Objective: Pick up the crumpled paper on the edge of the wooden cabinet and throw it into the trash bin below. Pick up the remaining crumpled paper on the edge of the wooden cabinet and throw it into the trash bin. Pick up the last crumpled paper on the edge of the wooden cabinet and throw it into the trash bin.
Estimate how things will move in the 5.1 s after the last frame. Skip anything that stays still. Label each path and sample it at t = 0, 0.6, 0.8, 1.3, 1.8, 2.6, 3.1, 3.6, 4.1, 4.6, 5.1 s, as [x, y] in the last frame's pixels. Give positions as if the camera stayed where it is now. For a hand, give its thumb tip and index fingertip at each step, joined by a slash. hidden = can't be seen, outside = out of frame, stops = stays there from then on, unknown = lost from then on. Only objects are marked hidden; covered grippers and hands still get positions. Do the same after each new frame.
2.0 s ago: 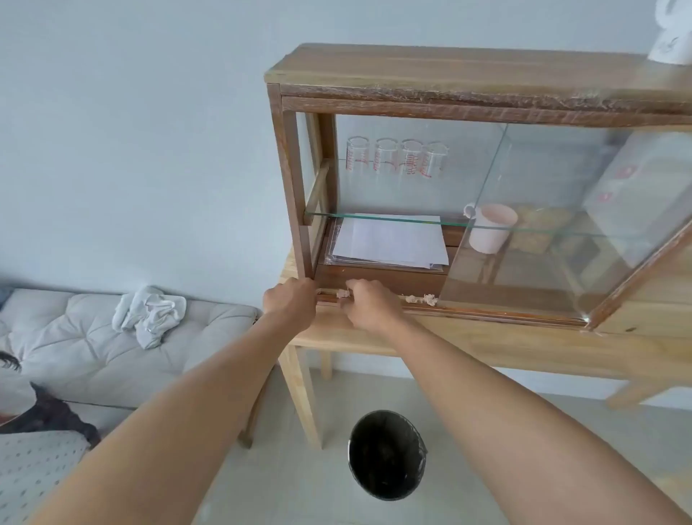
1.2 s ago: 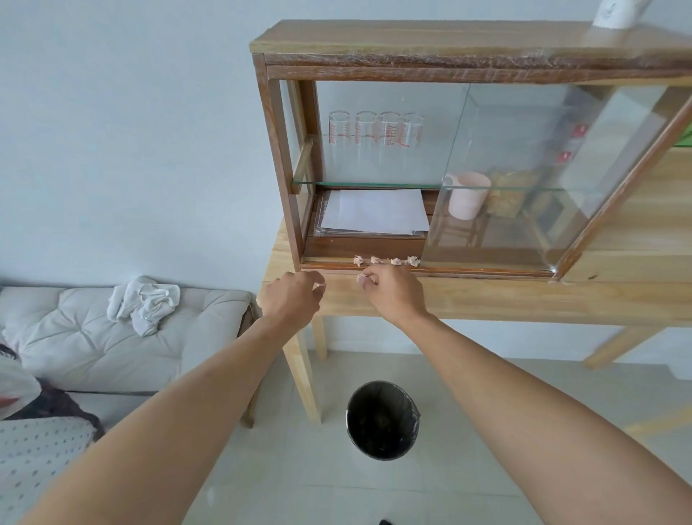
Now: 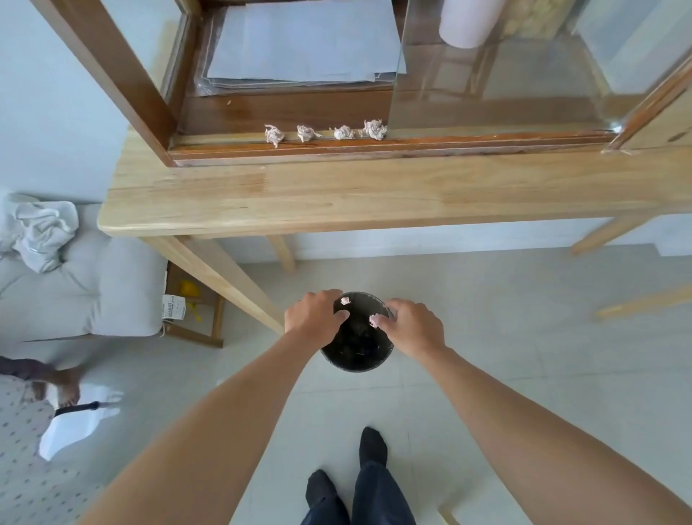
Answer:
small crumpled paper ball: [274, 134] [274, 134] [274, 134] [274, 134] [274, 138] [288, 219] [321, 300] [344, 309] [346, 322] hidden hidden
small crumpled paper ball: [306, 133] [306, 133] [306, 133] [306, 133] [301, 135] [352, 209] [389, 306] [378, 316] [372, 322] hidden hidden
left hand: [344, 310]/[342, 297] [327, 286]/[318, 261] [317, 270]/[307, 239] [277, 167]/[269, 130] [273, 137]/[273, 117] [288, 212]/[287, 207] [329, 296]/[331, 292] [342, 305]/[343, 307] [343, 318]/[341, 306] [340, 298]/[334, 274] [306, 240]/[297, 203]
right hand: [377, 315]/[384, 310] [365, 275]/[376, 265] [368, 254]/[380, 245] [327, 152]/[336, 142] [296, 136]/[301, 125] [351, 213]/[351, 205] [388, 309]/[387, 304] [377, 316]/[378, 319] [373, 320]/[379, 312] [376, 299]/[387, 285] [376, 241]/[388, 226]

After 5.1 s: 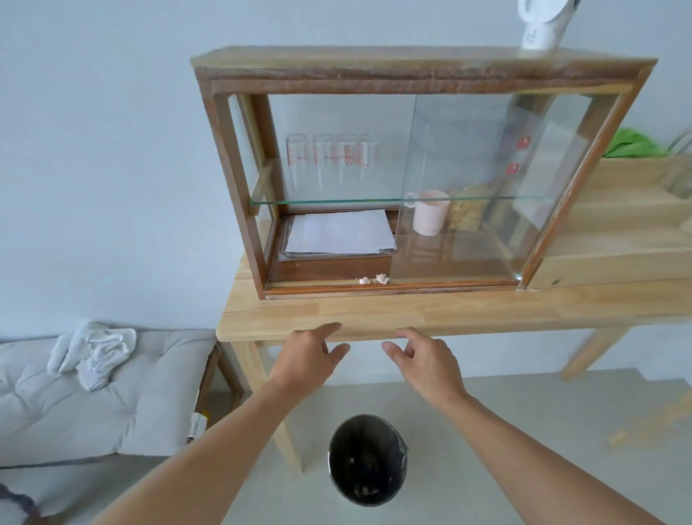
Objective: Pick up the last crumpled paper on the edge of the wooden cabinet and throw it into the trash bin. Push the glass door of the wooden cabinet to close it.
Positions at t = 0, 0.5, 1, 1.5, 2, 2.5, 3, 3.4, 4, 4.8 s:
small crumpled paper ball: [364, 280] [364, 280] [365, 282] [363, 289] [363, 355] [356, 413] [361, 423] hidden hidden hidden
small crumpled paper ball: [382, 279] [382, 279] [382, 281] [389, 289] [394, 356] [391, 417] [385, 426] hidden hidden hidden
left hand: [347, 340]/[340, 319] [358, 297]/[349, 278] [364, 285]/[363, 274] [362, 286]/[359, 284] [360, 354]/[360, 350] [354, 410]/[354, 410] [359, 419]/[354, 407] [356, 413]/[350, 397] [344, 346]/[336, 316] [289, 254]/[229, 204]
right hand: [388, 341]/[394, 334] [380, 288]/[384, 276] [385, 284]/[379, 272] [392, 289]/[389, 289] [397, 359]/[395, 357] [394, 417]/[391, 418] [387, 423]/[388, 414] [394, 412]/[397, 402] [404, 341]/[406, 331] [470, 235]/[465, 181]

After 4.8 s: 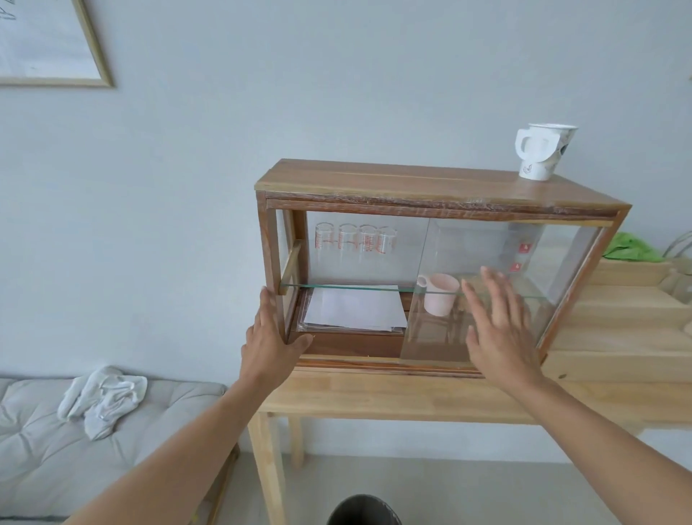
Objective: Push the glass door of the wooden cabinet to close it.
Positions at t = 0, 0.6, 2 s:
sliding glass cabinet door: [489, 296] [462, 296] [356, 291]
right hand: [476, 330]/[472, 282] [449, 322]/[461, 265] [358, 309]/[347, 256]

